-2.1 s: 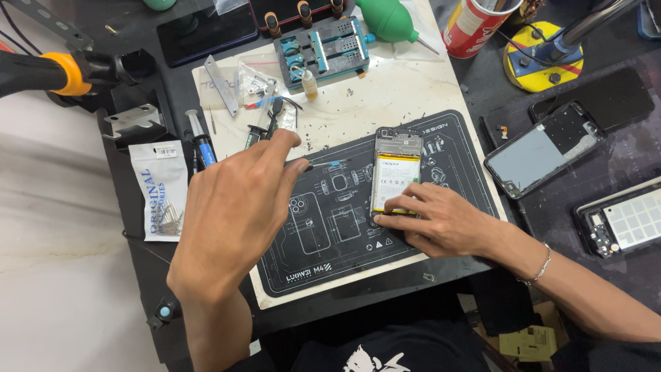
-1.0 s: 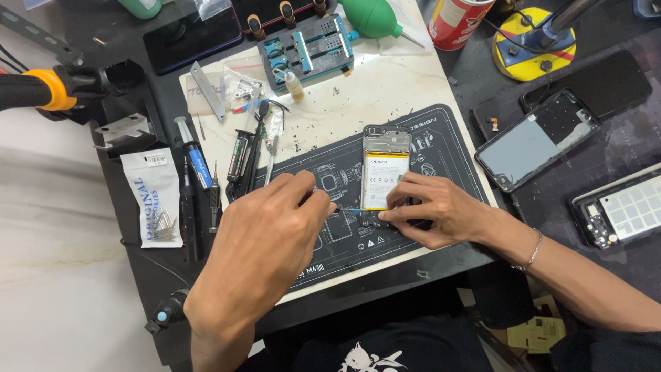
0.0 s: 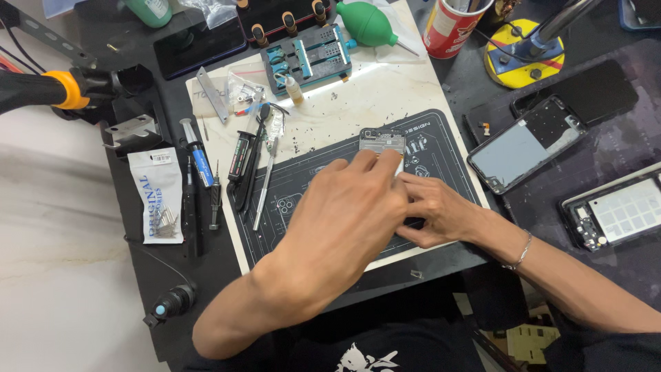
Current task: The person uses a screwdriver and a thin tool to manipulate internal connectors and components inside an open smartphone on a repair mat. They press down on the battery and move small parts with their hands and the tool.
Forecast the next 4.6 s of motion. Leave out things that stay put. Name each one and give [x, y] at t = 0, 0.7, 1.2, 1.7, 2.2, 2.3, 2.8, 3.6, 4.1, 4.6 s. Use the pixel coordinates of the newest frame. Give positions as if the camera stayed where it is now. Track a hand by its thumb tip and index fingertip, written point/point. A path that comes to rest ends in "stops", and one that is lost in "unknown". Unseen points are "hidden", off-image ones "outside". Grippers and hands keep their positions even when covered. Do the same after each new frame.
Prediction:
left hand: [381, 215]/[380, 196] [367, 221]/[367, 214] [358, 199]/[358, 197] [359, 182]/[371, 149] [360, 187]/[363, 162] [364, 186]/[376, 140] [382, 161]/[385, 146] [365, 185]/[369, 162] [373, 173]/[379, 149] [363, 180]/[388, 134]
right hand: [396, 229]/[386, 214] [392, 230]/[378, 213] [386, 219]/[374, 205] [381, 205]/[369, 192] [380, 206]/[366, 192] [380, 205]/[368, 192] [379, 206]/[365, 189] [381, 205]/[369, 191] stops

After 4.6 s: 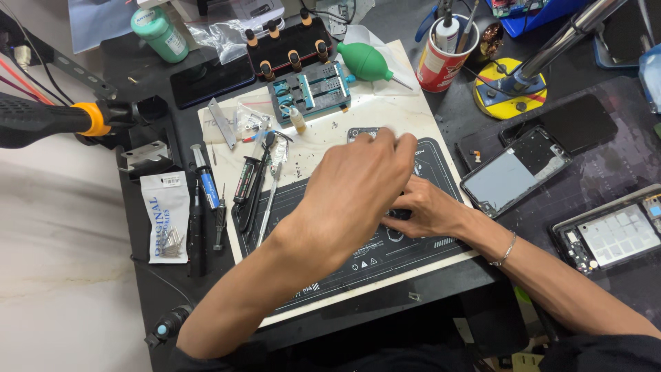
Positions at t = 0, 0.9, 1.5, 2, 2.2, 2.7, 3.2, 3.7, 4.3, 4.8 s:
left hand: [363, 200]/[386, 157] [370, 209]/[390, 164] [365, 213]/[385, 166] [364, 195]/[378, 155] [365, 195]/[378, 154] [363, 198]/[380, 155] [363, 196]/[379, 152] [368, 212]/[385, 168] [338, 199]/[346, 185] [337, 198]/[341, 182]

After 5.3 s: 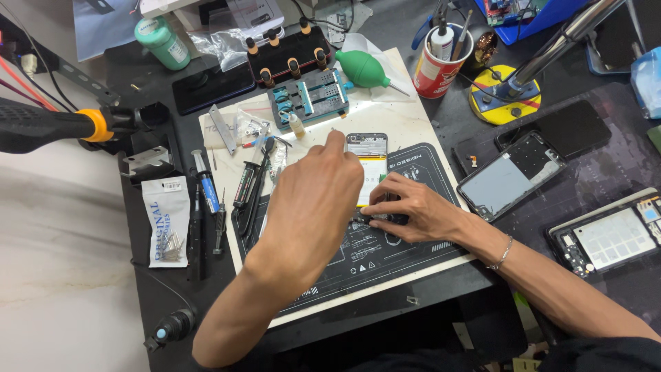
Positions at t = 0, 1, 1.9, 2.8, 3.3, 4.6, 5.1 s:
thin screwdriver with blue tip: hidden [351, 199] [354, 202] [361, 202] [316, 196] [331, 196] [332, 196]
left hand: [329, 198]/[333, 181] [319, 190]/[329, 174] [344, 196]/[327, 187] [351, 199]/[340, 187] [304, 189]/[286, 189] [324, 185]/[307, 182] [323, 186]/[310, 182]
right hand: [378, 228]/[363, 213] [377, 227]/[367, 213] [377, 222]/[375, 211] [376, 220]/[377, 208] [370, 240]/[350, 218] stops

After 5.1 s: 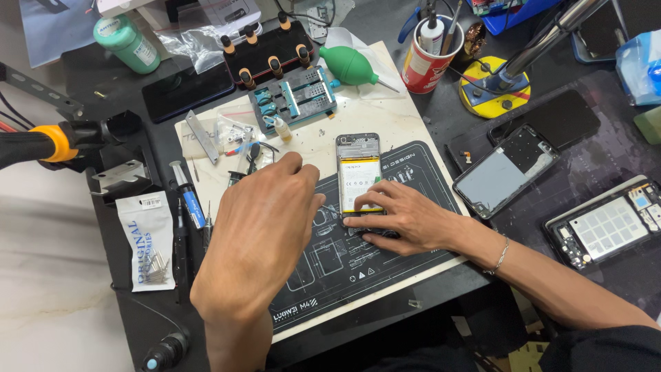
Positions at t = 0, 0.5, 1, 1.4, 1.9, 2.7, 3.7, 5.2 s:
left hand: [318, 199]/[303, 195] [321, 197]/[303, 197] [323, 199]/[323, 173] [339, 177]/[324, 166] [351, 185]/[347, 162] [324, 210]/[338, 184] [343, 199]/[321, 198] [313, 221]/[313, 209]

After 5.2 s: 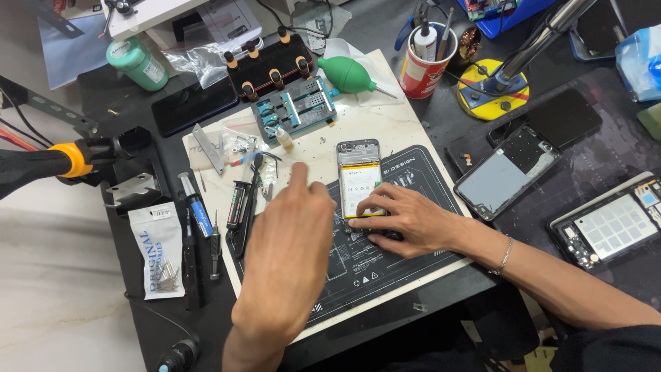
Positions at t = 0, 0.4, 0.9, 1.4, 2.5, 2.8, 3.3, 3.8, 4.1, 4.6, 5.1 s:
left hand: [310, 226]/[310, 213] [321, 217]/[318, 203] [327, 236]/[333, 207] [318, 232]/[317, 219] [345, 198]/[324, 186] [346, 240]/[358, 198] [336, 216]/[338, 183] [325, 213]/[326, 164] [332, 219]/[348, 167] [330, 211]/[337, 168] [343, 201]/[322, 172]

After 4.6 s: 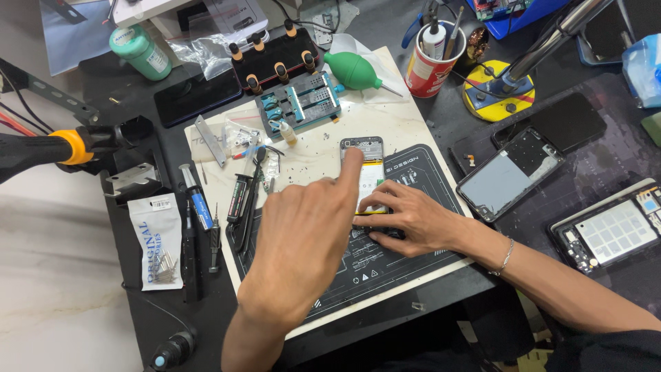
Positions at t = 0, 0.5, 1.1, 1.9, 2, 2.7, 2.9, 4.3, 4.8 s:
left hand: [335, 206]/[344, 163] [348, 197]/[328, 167] [335, 209]/[352, 152] [329, 203]/[333, 167] [343, 195]/[321, 187] [323, 211]/[327, 201] [323, 204]/[319, 196] [327, 215]/[321, 203] [319, 216]/[319, 203]

